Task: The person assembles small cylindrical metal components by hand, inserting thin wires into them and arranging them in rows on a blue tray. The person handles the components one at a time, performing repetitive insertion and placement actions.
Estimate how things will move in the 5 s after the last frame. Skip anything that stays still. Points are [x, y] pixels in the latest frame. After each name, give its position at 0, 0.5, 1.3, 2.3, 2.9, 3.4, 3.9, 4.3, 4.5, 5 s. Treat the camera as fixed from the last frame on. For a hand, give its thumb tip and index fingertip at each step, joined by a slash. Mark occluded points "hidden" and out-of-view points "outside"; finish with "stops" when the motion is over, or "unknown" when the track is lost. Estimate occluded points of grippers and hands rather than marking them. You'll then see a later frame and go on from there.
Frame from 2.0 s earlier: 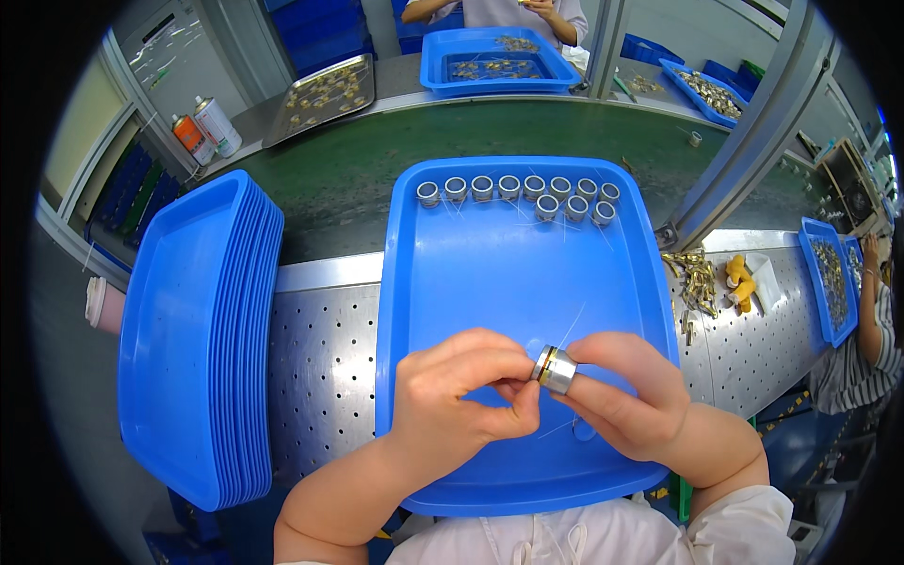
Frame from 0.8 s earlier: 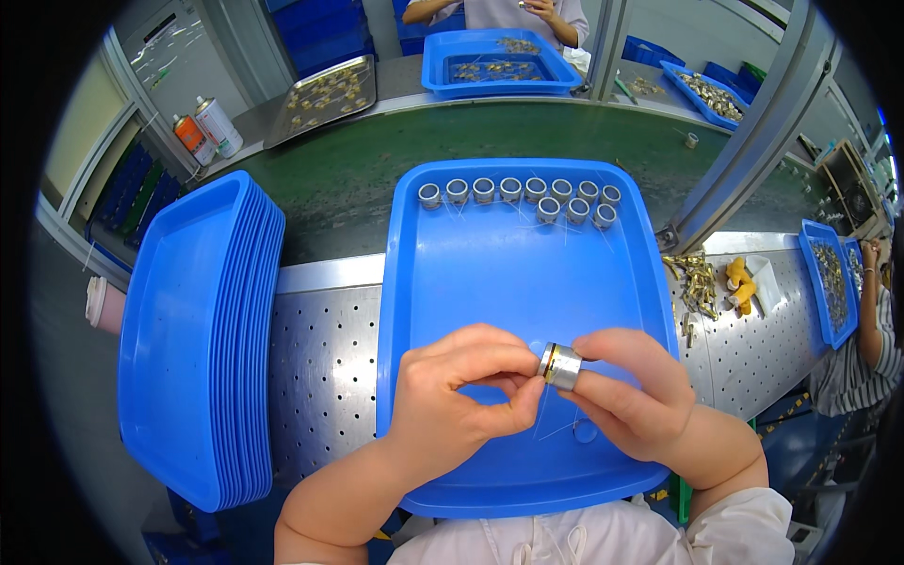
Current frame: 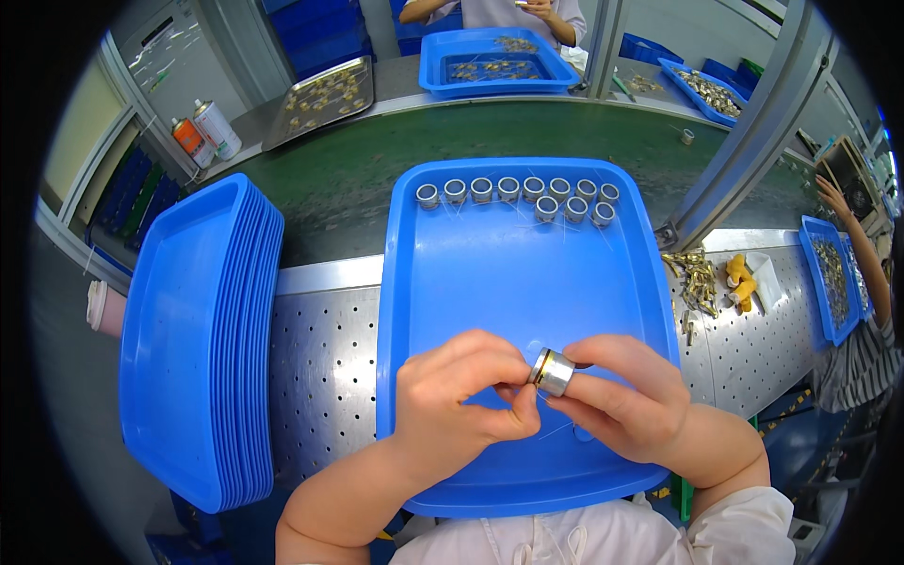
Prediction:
silver metal cylinder: [555, 373] [566, 361] [574, 383] [573, 402] [577, 401] [610, 361] [594, 358] [589, 357] stops
thin brass ring strip: [542, 369] [550, 358] [559, 393] [557, 405] [561, 404] [537, 379] [521, 358] [517, 352] stops
left hand: [525, 388]/[526, 374] [537, 383]/[540, 361] [547, 411]/[555, 380] [551, 437]/[558, 378] [558, 437]/[558, 377] [537, 406]/[536, 365] [525, 388]/[513, 348] [519, 378]/[505, 339] stops
right hand: [558, 401]/[562, 374] [567, 387]/[571, 365] [569, 411]/[567, 385] [570, 424]/[569, 402] [567, 421]/[576, 396] [585, 402]/[596, 373] [584, 391]/[595, 366] stops

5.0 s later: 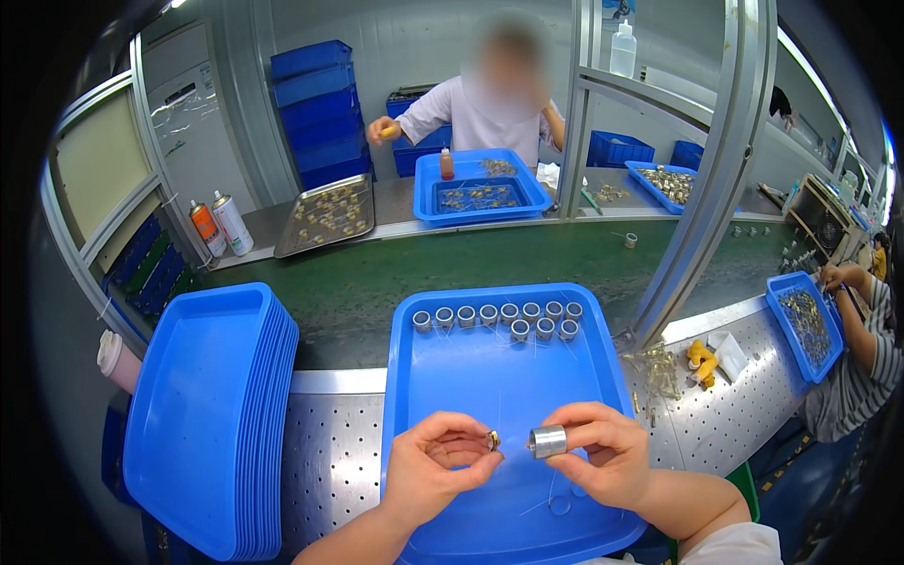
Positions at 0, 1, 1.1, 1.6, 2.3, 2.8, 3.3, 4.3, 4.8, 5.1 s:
silver metal cylinder: [548, 441] [547, 437] [546, 436] [495, 431] [481, 443] [490, 443] [501, 445] [523, 447] [505, 439] [501, 441]
thin brass ring strip: [493, 441] [494, 438] [495, 436] [473, 448] [475, 448] [476, 448] [490, 460] [484, 456] hidden hidden
left hand: [498, 462]/[483, 429] [496, 456]/[479, 427] [495, 457]/[480, 427] [462, 458]/[459, 437] [465, 455]/[466, 431] [461, 453]/[463, 433] [474, 470]/[471, 449] [470, 458]/[466, 445] [469, 458]/[465, 454] [473, 466]/[477, 457]
right hand: [546, 467]/[549, 448] [547, 459]/[550, 443] [547, 458]/[550, 443] [517, 445]/[516, 426] [484, 461]/[492, 440] [496, 462]/[500, 443] [509, 478]/[515, 459] [512, 467]/[511, 453] [496, 470]/[495, 463] [487, 476]/[480, 469]

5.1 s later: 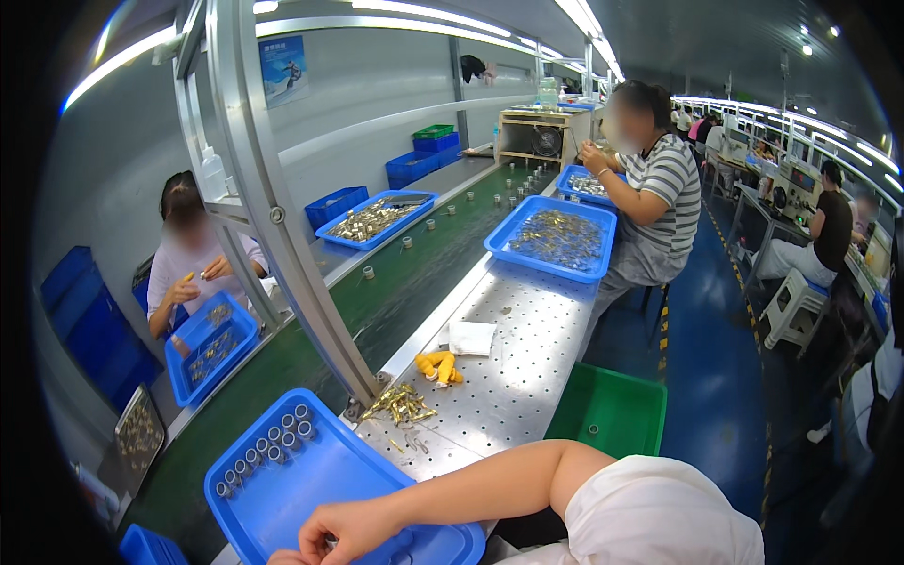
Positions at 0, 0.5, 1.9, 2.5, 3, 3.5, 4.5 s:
silver metal cylinder: [329, 542] hidden [343, 553] [401, 418] [445, 358] [439, 455] hidden
left hand: outside outside outside outside/[296, 558] outside/[294, 553] outside outside
right hand: outside outside outside [380, 408]/[373, 406] [431, 369]/[422, 354] [414, 394]/[404, 387] [585, 423]/[585, 412]

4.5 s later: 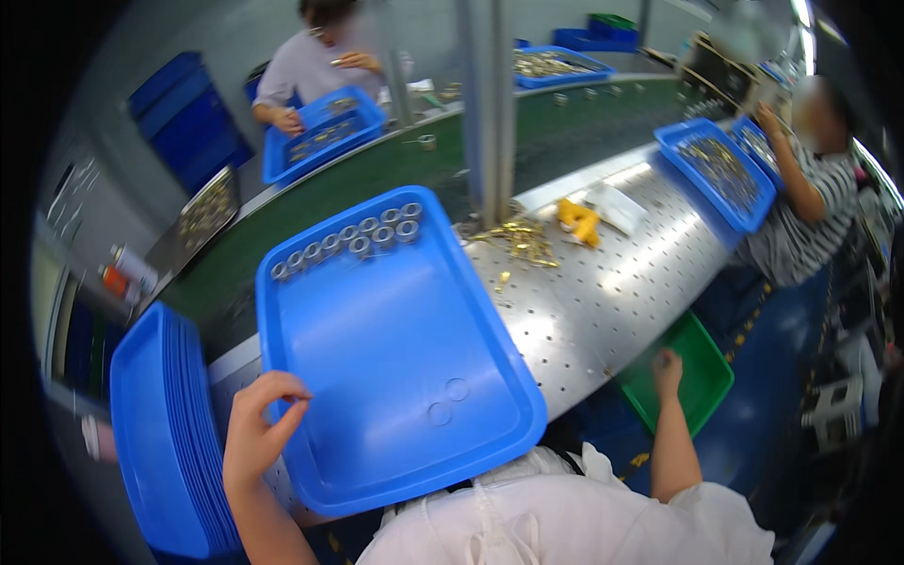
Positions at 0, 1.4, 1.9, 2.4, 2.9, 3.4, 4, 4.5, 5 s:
silver cylinder with brass band and wire: [427, 141] [424, 145] [340, 231] [321, 341] [338, 356] [340, 367] stops
left hand: [304, 407]/[302, 396] [294, 385]/[299, 362] [291, 368]/[292, 348] [354, 367]/[345, 342] [369, 390]/[357, 359] [369, 397]/[365, 391] [369, 396]/[364, 391] [374, 400]/[366, 376] [372, 399]/[369, 381]
right hand: [653, 362]/[659, 351] [431, 145]/[434, 147] [367, 230]/[367, 238] [390, 359]/[367, 343] [394, 384]/[375, 363] [395, 392]/[378, 375] [394, 389]/[377, 375] [398, 387]/[383, 367] [401, 391]/[383, 369]

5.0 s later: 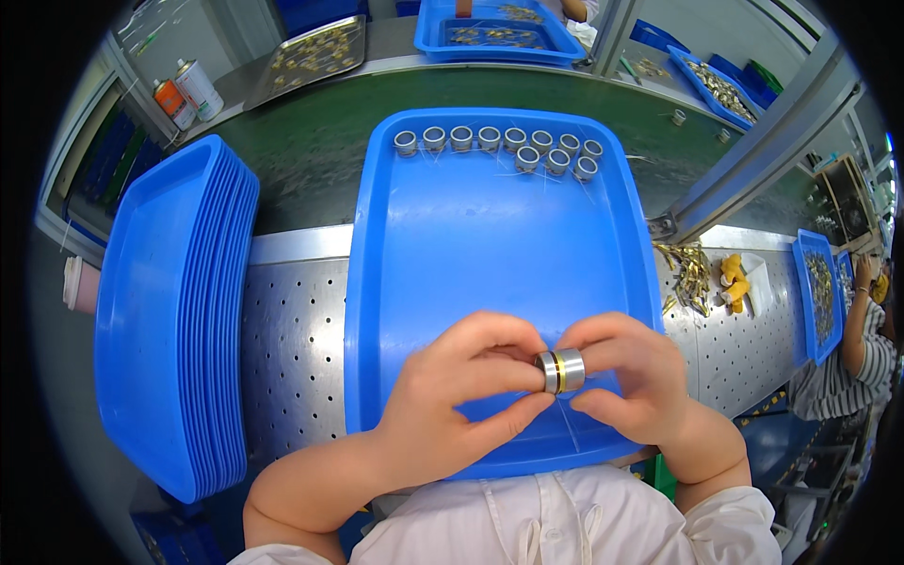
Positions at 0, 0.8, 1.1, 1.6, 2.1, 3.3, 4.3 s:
silver cylinder with brass band and wire: [561, 370] [561, 375] [557, 378] [555, 392] [560, 375] stops
right hand: [565, 399]/[566, 372] [559, 398]/[563, 377] [558, 404]/[563, 381] [552, 411]/[560, 401] [560, 400]/[565, 379] stops

